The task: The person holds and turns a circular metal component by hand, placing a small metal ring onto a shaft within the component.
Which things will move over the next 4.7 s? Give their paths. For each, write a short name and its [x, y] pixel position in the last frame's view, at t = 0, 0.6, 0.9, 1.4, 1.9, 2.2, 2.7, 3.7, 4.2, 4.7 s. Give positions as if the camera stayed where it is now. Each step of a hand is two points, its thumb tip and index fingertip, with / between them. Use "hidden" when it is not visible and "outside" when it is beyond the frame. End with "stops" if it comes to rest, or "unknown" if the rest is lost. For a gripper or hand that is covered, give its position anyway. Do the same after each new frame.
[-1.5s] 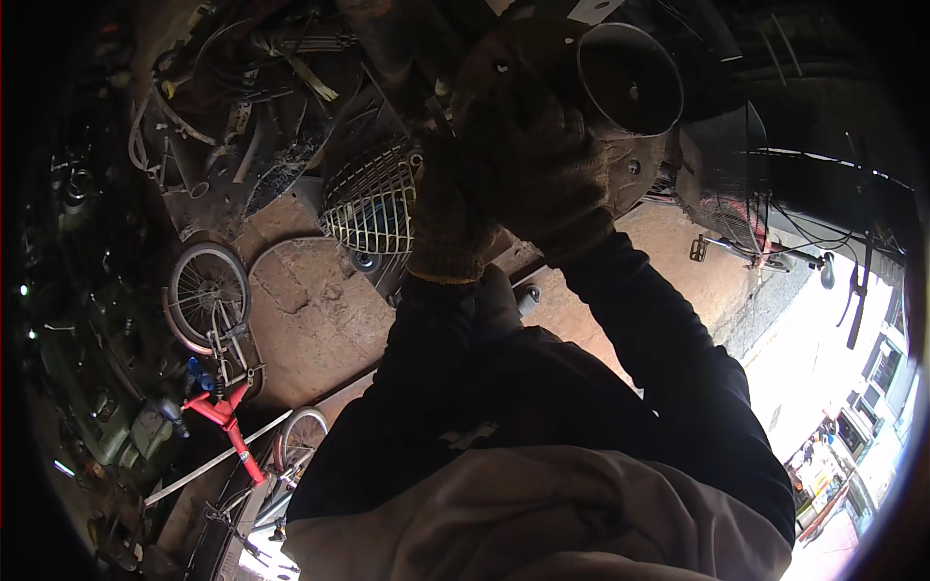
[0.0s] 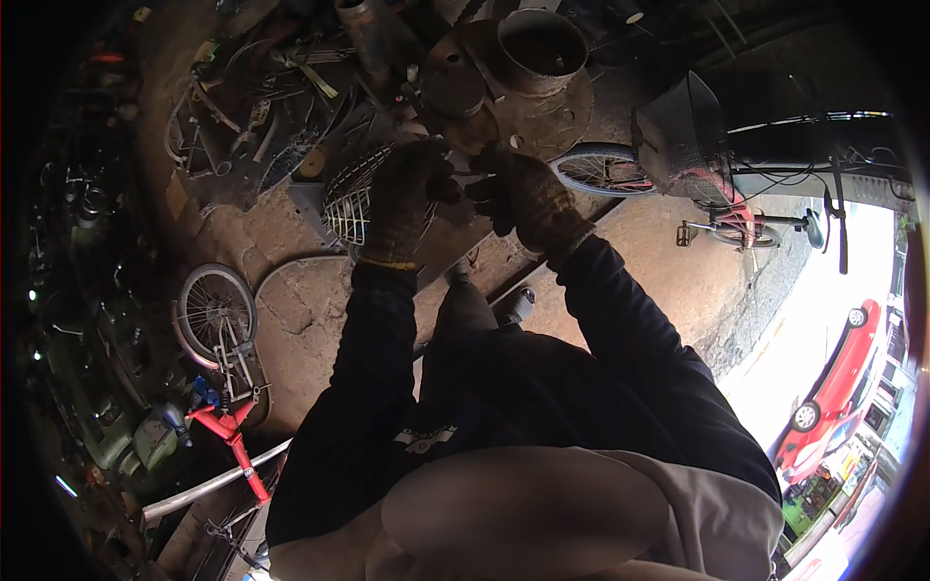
curved metal strip: [468, 177] [475, 178] [474, 152] [448, 135] hidden hidden hidden hidden hidden hidden
left hand: [442, 163]/[441, 144] [453, 140]/[434, 110] [432, 118]/[428, 111] [425, 129]/[418, 118] [418, 126]/[429, 116] [433, 130]/[443, 109] [411, 127]/[436, 106] [431, 128]/[427, 120] [414, 119]/[419, 112] [417, 129]/[423, 106]
right hand: [488, 157]/[475, 171] [506, 179]/[494, 188] [509, 168]/[500, 164] [461, 133]/[472, 74] [453, 133]/[453, 65] [456, 128]/[452, 70] [435, 124]/[445, 67] [437, 119]/[443, 65] [440, 140]/[446, 65] [431, 130]/[443, 64]

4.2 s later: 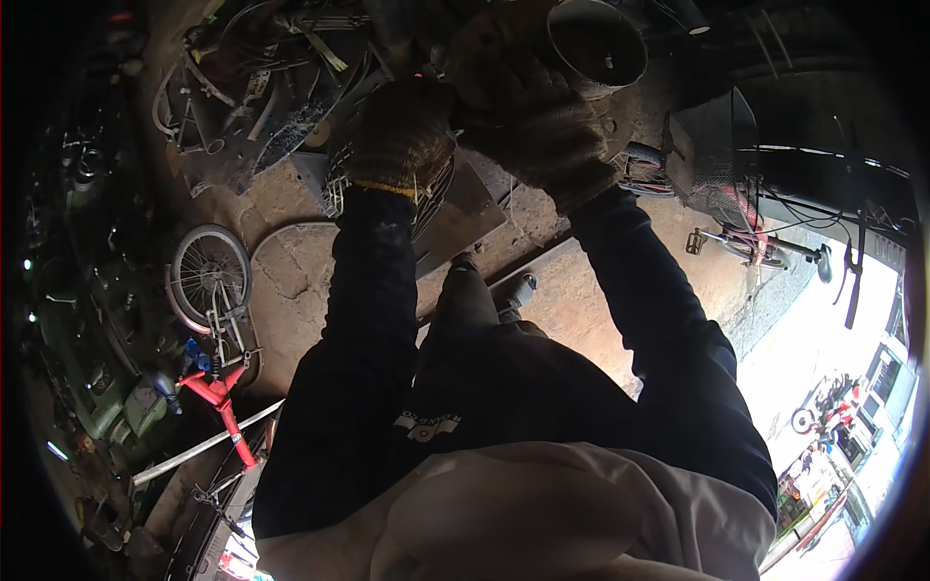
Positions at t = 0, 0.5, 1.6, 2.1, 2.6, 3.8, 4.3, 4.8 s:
curved metal strip: hidden hidden hidden [478, 116] [485, 116] [506, 188] [524, 147] [471, 154]
left hand: [433, 103]/[438, 96] [435, 114]/[445, 90] [438, 105]/[466, 86] [427, 99]/[428, 88] [450, 66]/[453, 64] [443, 129]/[456, 80] [493, 126]/[486, 101] [447, 133]/[445, 120]
right hand: [461, 135]/[478, 50] [452, 123]/[475, 48] [463, 115]/[473, 63] [515, 179]/[584, 108] [535, 191]/[559, 157] [551, 210]/[549, 144] [496, 188]/[509, 163] [486, 192]/[486, 172]

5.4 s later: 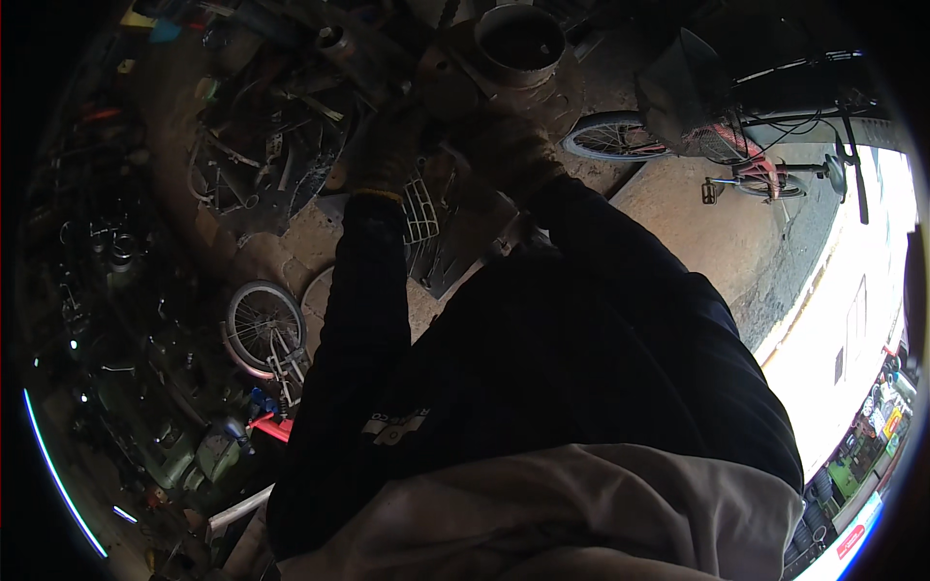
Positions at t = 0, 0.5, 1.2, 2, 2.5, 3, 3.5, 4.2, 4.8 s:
curved metal strip: [445, 138] [461, 127] [487, 127] [461, 122] [469, 103] [483, 68] [476, 51] [360, 110] hidden
left hand: [419, 121]/[423, 104] [450, 139]/[454, 117] [445, 134]/[445, 125] [445, 118]/[438, 104] [446, 119]/[446, 97] [441, 117]/[454, 97] [385, 144]/[421, 105] [349, 184]/[355, 163] [262, 104]/[260, 91]
right hand: [450, 141]/[451, 120] [477, 141]/[472, 135] [482, 173]/[484, 155] [474, 139]/[470, 126] [477, 129]/[478, 104] [526, 104]/[519, 52] [578, 116]/[543, 63] [637, 156]/[631, 155] [626, 225]/[627, 232]

